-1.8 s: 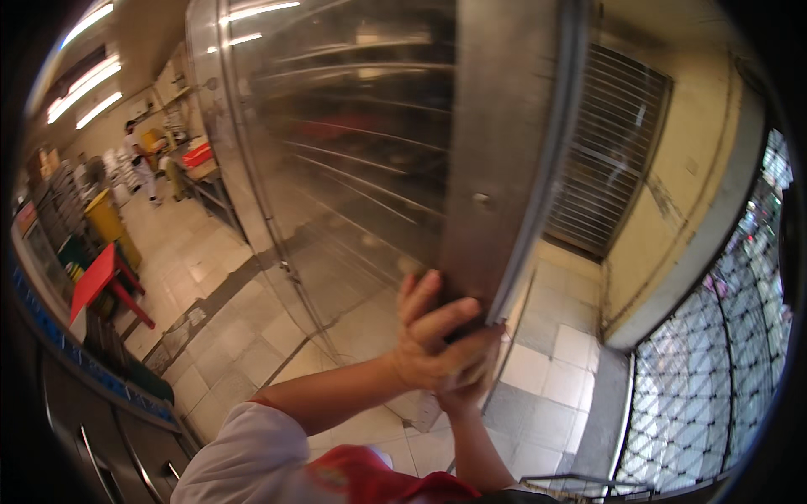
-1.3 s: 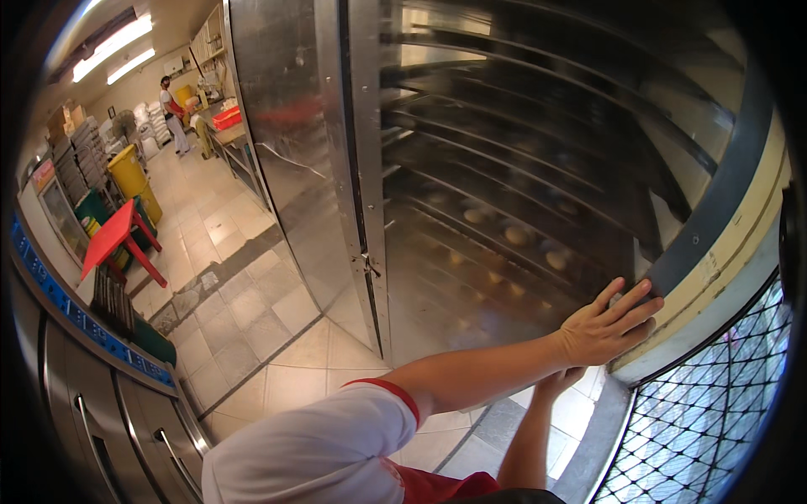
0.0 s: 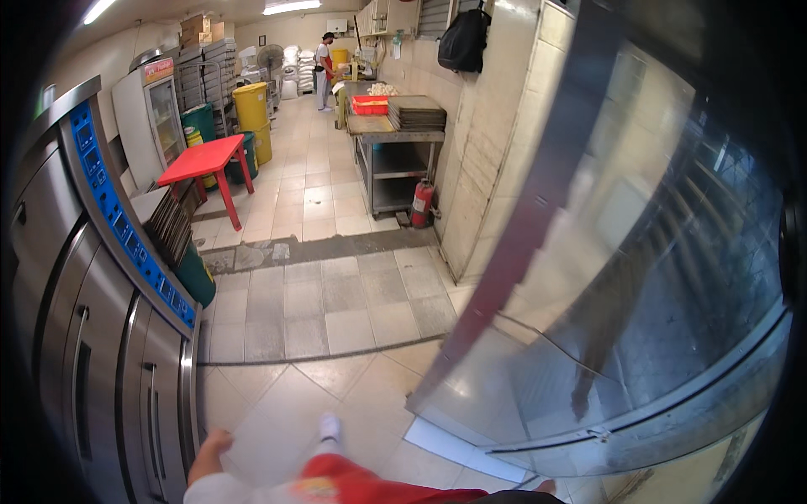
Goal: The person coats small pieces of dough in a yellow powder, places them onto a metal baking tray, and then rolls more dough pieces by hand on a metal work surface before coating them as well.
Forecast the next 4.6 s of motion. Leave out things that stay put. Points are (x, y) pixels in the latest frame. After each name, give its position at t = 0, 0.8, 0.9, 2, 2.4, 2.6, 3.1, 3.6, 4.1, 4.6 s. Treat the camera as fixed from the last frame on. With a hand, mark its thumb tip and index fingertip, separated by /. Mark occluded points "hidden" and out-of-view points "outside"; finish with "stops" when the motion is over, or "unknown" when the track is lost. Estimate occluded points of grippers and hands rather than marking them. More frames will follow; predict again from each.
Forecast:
tall stainless steel rack cabinet: (618, 277) (641, 262) (647, 254) (624, 288) (592, 289) (597, 269) (570, 274) (532, 278) stops
left hand: (237, 438)/(234, 439) (484, 202)/(488, 207) (489, 195)/(494, 200) (558, 141)/(573, 153) (524, 135)/(541, 154) (497, 126)/(515, 142) (438, 127)/(447, 142) (403, 159)/(415, 163) (349, 324)/(353, 323) (345, 404)/(344, 397)
right hand: (575, 452)/(575, 460) (514, 406)/(519, 413) (511, 404)/(517, 412) (471, 389)/(491, 385) (401, 398)/(424, 393) (380, 403)/(408, 407) (316, 450)/(338, 455) (292, 434)/(308, 437) (324, 489)/(340, 494) outside

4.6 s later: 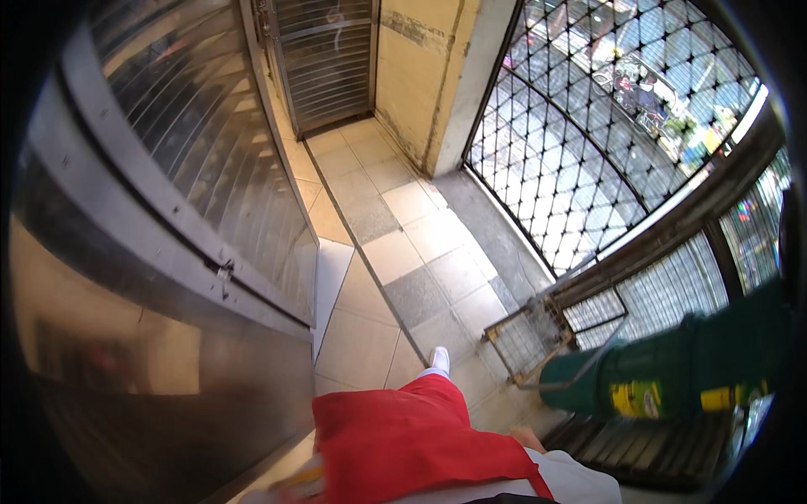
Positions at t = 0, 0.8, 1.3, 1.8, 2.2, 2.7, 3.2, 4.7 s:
tall stainless steel rack cabinet: (164, 265) (164, 265) (110, 209) (97, 261) (110, 290) (108, 287) (153, 272) (153, 272)
left hand: (292, 439)/(287, 438) (225, 119)/(189, 116) (150, 141)/(117, 147) (128, 190)/(93, 204) (92, 212)/(68, 214) unknown
right hand: (508, 420)/(509, 424) (294, 90)/(289, 83) (252, 98)/(233, 73) (223, 105)/(204, 81) (170, 116)/(159, 101) (140, 132)/(131, 123) (177, 143)/(164, 148) (277, 29)/(281, 29)

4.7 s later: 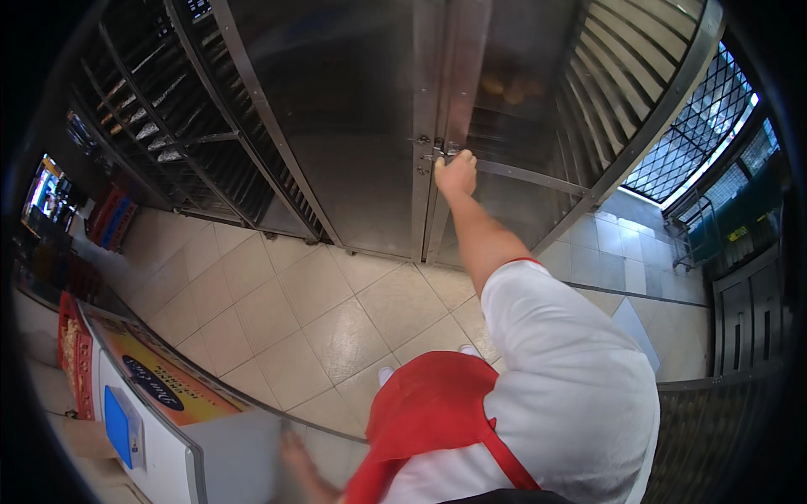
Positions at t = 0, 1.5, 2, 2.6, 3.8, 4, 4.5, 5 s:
steel-framed clear cabinet door: (536, 170) (542, 234) (644, 282) (638, 219) stops
left hand: (291, 431)/(289, 429) (312, 423)/(312, 422) (331, 297)/(330, 293) (353, 363)/(347, 363) (381, 361)/(373, 360) (391, 335)/(381, 337) (375, 334)/(370, 330) (495, 179)/(485, 174)
right hand: (440, 159)/(462, 157) (524, 303)/(530, 287) (626, 358)/(646, 367) (498, 216)/(496, 219) (508, 153)/(505, 149) (505, 164)/(504, 164) (505, 216)/(508, 219) (469, 232)/(466, 242)

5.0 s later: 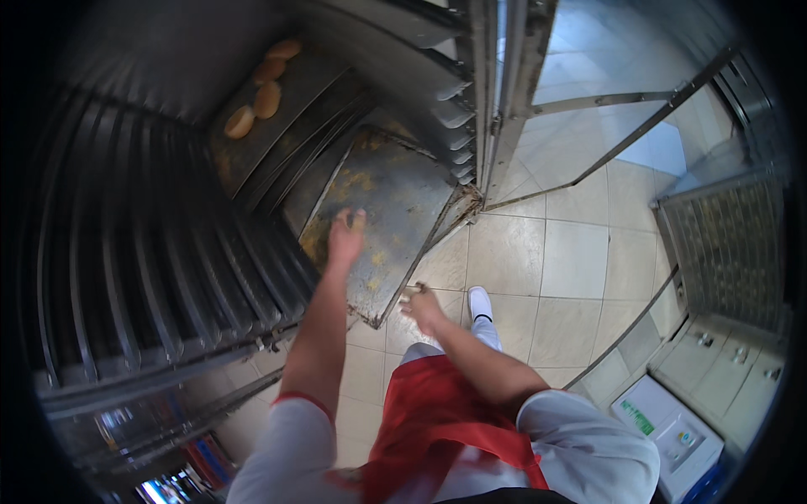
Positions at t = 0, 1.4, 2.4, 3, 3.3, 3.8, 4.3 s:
dark-edged metal baking trays with yellow stains: (376, 220) (380, 212) (443, 264) (477, 294) (466, 278) (454, 264) (457, 269)
stack of silver metal baking trays: hidden hidden (358, 170) (348, 165) (373, 191) (352, 192) (378, 213)
left hand: (361, 212)/(349, 210) (363, 132)/(345, 135) (336, 168)/(326, 153) (361, 207)/(361, 207) (390, 238)/(378, 234) (342, 134)/(329, 144) (358, 154)/(350, 165)
right hand: (401, 289)/(411, 284) (418, 206)/(462, 214) (461, 313)/(465, 295) (493, 344)/(500, 329) (478, 313)/(481, 300) (463, 306)/(466, 293) (458, 307)/(461, 293)

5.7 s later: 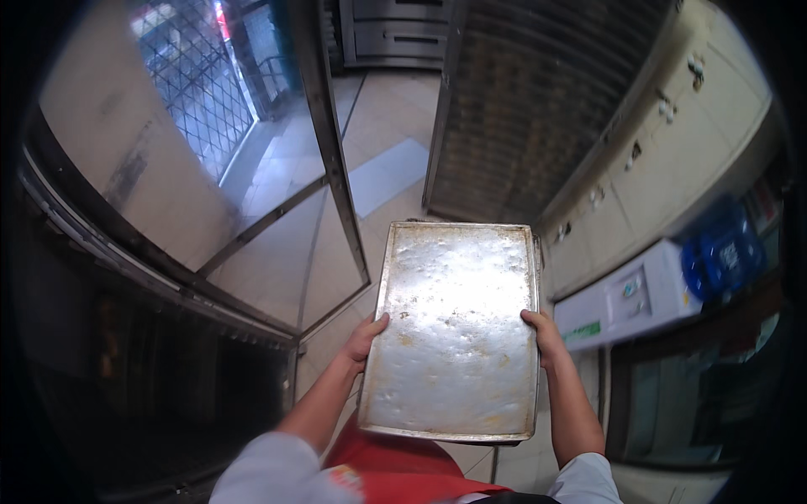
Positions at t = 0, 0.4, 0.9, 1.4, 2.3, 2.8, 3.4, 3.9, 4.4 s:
dark-edged metal baking trays with yellow stains: (460, 340) (471, 234) (385, 176) (310, 122) (383, 32) (456, 34) (486, 35) (503, 22) (553, 31)
stack of silver metal baking trays: (456, 328) (467, 226) (380, 172) (306, 119) (383, 29) (457, 33) (488, 34) (505, 22) (556, 31)
left hand: (389, 315)/(401, 312) (416, 212)/(418, 220) (343, 168)/(340, 184) (276, 109)/(275, 124) (362, 15)/(364, 22) (445, 18)/(448, 24) (481, 17)/(483, 24) (501, 9)/(503, 18) (546, 25)/(545, 37)
right hand: (523, 313)/(516, 308) (508, 204)/(503, 217) (399, 157)/(400, 171) (317, 111)/(317, 122) (402, 27)/(400, 34) (482, 37)/(477, 41) (509, 39)/(507, 46) (526, 26)/(525, 35) (570, 36)/(575, 47)

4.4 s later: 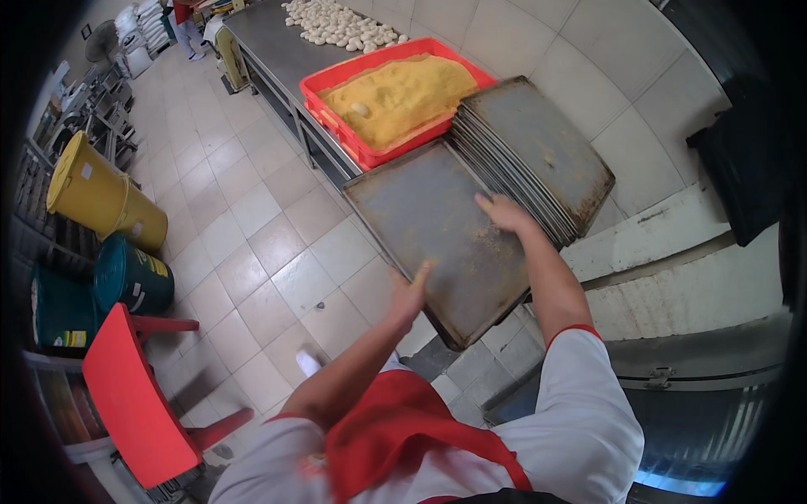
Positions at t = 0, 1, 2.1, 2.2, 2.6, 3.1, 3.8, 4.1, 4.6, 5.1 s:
dark-edged metal baking trays with yellow stains: (441, 246) (406, 264) stops
stack of silver metal baking trays: (441, 237) (409, 261) stops
small white dough piece: hidden hidden hidden hidden hidden (324, 94) (303, 102) (293, 107) (276, 115) (389, 66)
small white dough piece: hidden hidden hidden hidden hidden (328, 103) (305, 105) (295, 106) (277, 108) (382, 72)
left hand: (426, 270)/(406, 269) (407, 242)/(442, 242) (257, 137)/(252, 142) (235, 128)/(230, 134) (233, 125)/(235, 150) (290, 77)/(297, 70) (270, 83)/(284, 70) (277, 83)/(291, 68) (257, 86)/(267, 86) (295, 68)/(302, 67)
right hand: (479, 200)/(499, 196) (455, 293)/(490, 296) (244, 319)/(238, 316) (235, 304)/(228, 300) (225, 147)/(237, 139) (315, 88)/(323, 94) (293, 100)/(312, 98) (305, 92)/(323, 93) (273, 102)/(277, 102) (315, 79)/(323, 77)

